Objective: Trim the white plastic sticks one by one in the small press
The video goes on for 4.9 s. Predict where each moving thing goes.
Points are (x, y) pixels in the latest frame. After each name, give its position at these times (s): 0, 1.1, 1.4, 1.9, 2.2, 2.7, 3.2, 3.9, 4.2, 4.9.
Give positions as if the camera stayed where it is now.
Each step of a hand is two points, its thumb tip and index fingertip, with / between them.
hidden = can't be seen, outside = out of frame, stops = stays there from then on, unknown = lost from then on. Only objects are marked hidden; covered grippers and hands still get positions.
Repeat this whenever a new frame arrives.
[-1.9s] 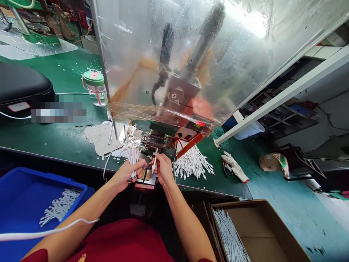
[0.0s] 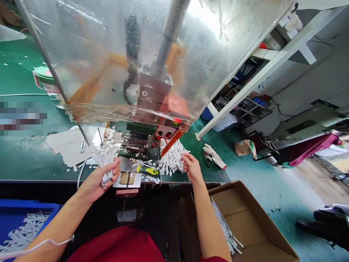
bundle of white plastic sticks: (107, 162) (104, 164) (116, 164) (130, 160) (128, 166) (110, 163) (107, 162) (106, 163) (106, 163) (131, 159)
white plastic stick: (183, 157) (138, 162) (138, 162) (139, 161) (139, 166) (122, 158) hidden hidden hidden hidden
white plastic stick: hidden hidden hidden hidden hidden (185, 154) (186, 151) (141, 162) stops
left hand: (120, 163)/(120, 162) (118, 161)/(113, 174) (130, 163)/(122, 176) (142, 163)/(138, 165) (139, 168)/(132, 173) (124, 164)/(120, 169) (120, 164)/(122, 162) (117, 163)/(121, 165) (120, 164)/(122, 167) (143, 165)/(139, 165)
right hand: (183, 156)/(183, 155) (139, 153)/(141, 160) (139, 153)/(142, 160) (158, 165)/(158, 170) (183, 158)/(182, 161) (184, 157)/(184, 159) (186, 153)/(186, 155) (141, 154)/(143, 160) stops

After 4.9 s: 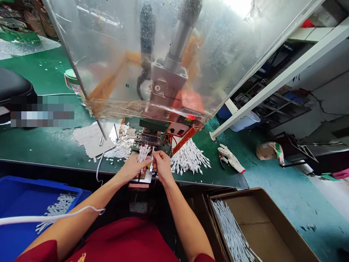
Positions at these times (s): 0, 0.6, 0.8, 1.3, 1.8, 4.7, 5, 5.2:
bundle of white plastic sticks: (143, 155) (132, 157) (94, 167) hidden hidden hidden hidden hidden
white plastic stick: (152, 159) (142, 157) hidden hidden hidden hidden hidden hidden
white plastic stick: hidden hidden hidden hidden hidden (175, 162) (150, 163) (142, 159)
left hand: (154, 162)/(150, 162) (144, 163)/(140, 166) (105, 171)/(104, 177) unknown
right hand: (153, 151)/(154, 156) (149, 155)/(149, 160) (153, 164)/(153, 166) (163, 176)/(166, 175) (157, 170)/(156, 163) (176, 162)/(174, 165) (150, 156)/(151, 161) (142, 153)/(144, 158)

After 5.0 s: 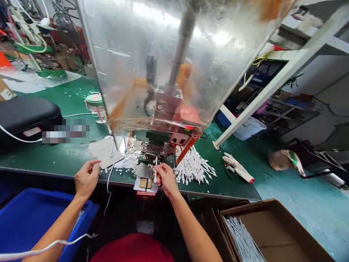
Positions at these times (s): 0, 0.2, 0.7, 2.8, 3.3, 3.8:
white plastic stick: (155, 171) (149, 168) (144, 166) hidden hidden (120, 182)
left hand: (99, 164)/(100, 162) (95, 170)/(96, 169) (94, 173)/(95, 171) unknown
right hand: (155, 165)/(157, 170) (149, 162)/(150, 168) (144, 160)/(146, 167) (210, 164)/(208, 163) (208, 166)/(206, 164) (212, 167)/(208, 165)

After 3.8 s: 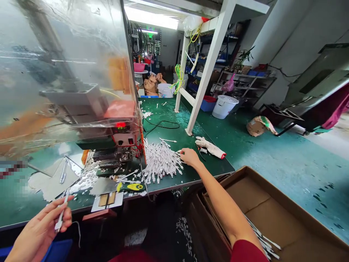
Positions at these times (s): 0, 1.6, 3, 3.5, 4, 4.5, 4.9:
white plastic stick: (62, 212) (51, 220) (75, 190) (91, 180) (85, 185) hidden hidden
white plastic stick: (179, 152) hidden (97, 181) (101, 181) (95, 188) (64, 204) hidden
white plastic stick: hidden hidden hidden hidden (183, 163) (137, 178) (102, 181)
left hand: (69, 202)/(72, 201) (53, 207)/(62, 201) (86, 182)/(95, 183) (103, 175)/(106, 180) (99, 180)/(96, 191) (76, 188)/(79, 190) (68, 189)/(59, 208)

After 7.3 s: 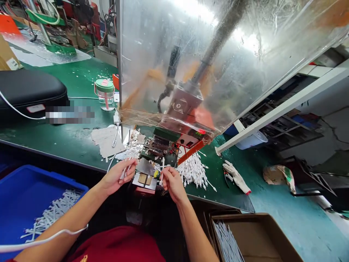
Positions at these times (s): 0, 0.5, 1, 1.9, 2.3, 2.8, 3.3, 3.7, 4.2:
white plastic stick: (162, 172) (150, 166) (150, 164) (150, 163) (150, 164) (151, 163) hidden hidden hidden
white plastic stick: hidden hidden hidden hidden hidden (214, 184) (215, 184) (180, 178) (152, 164)
left hand: (135, 159)/(136, 165) (132, 161)/(131, 167) (133, 161)/(135, 167) (137, 161)/(131, 172) (140, 161)/(131, 173) (153, 159)/(152, 163) unknown
right hand: (163, 169)/(163, 174) (152, 157)/(151, 164) (152, 156)/(150, 164) (152, 157)/(151, 163) (152, 156)/(151, 162) (173, 169)/(171, 170) (214, 186)/(214, 187) (179, 170)/(179, 177) (154, 156)/(155, 164)

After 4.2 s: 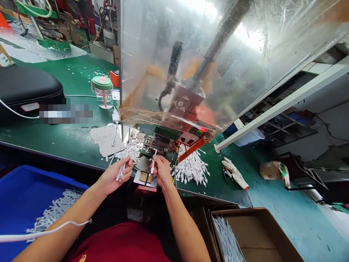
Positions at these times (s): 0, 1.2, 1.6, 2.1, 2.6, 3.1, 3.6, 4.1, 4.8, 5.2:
white plastic stick: (153, 163) (161, 164) hidden hidden hidden hidden hidden hidden hidden hidden
white plastic stick: hidden (201, 148) (210, 155) (165, 168) (155, 163) (155, 163) (156, 163) (159, 164) hidden hidden
white plastic stick: hidden hidden hidden hidden hidden hidden hidden (197, 149) (166, 170) (157, 164)
left hand: (131, 157)/(129, 165) (157, 158)/(155, 163) (158, 159)/(151, 166) (150, 165)/(145, 171) (139, 160)/(140, 164) (141, 160)/(131, 174) (153, 159)/(154, 159) (159, 159)/(155, 166) (143, 162)/(143, 164) (137, 162)/(132, 172)
right hand: (154, 155)/(156, 162) (202, 151)/(201, 150) (206, 152)/(206, 154) (165, 164)/(165, 169) (157, 156)/(157, 163) (156, 155)/(157, 163) (165, 160)/(163, 161) (199, 151)/(198, 150) (169, 165)/(168, 171) (159, 157)/(159, 164)

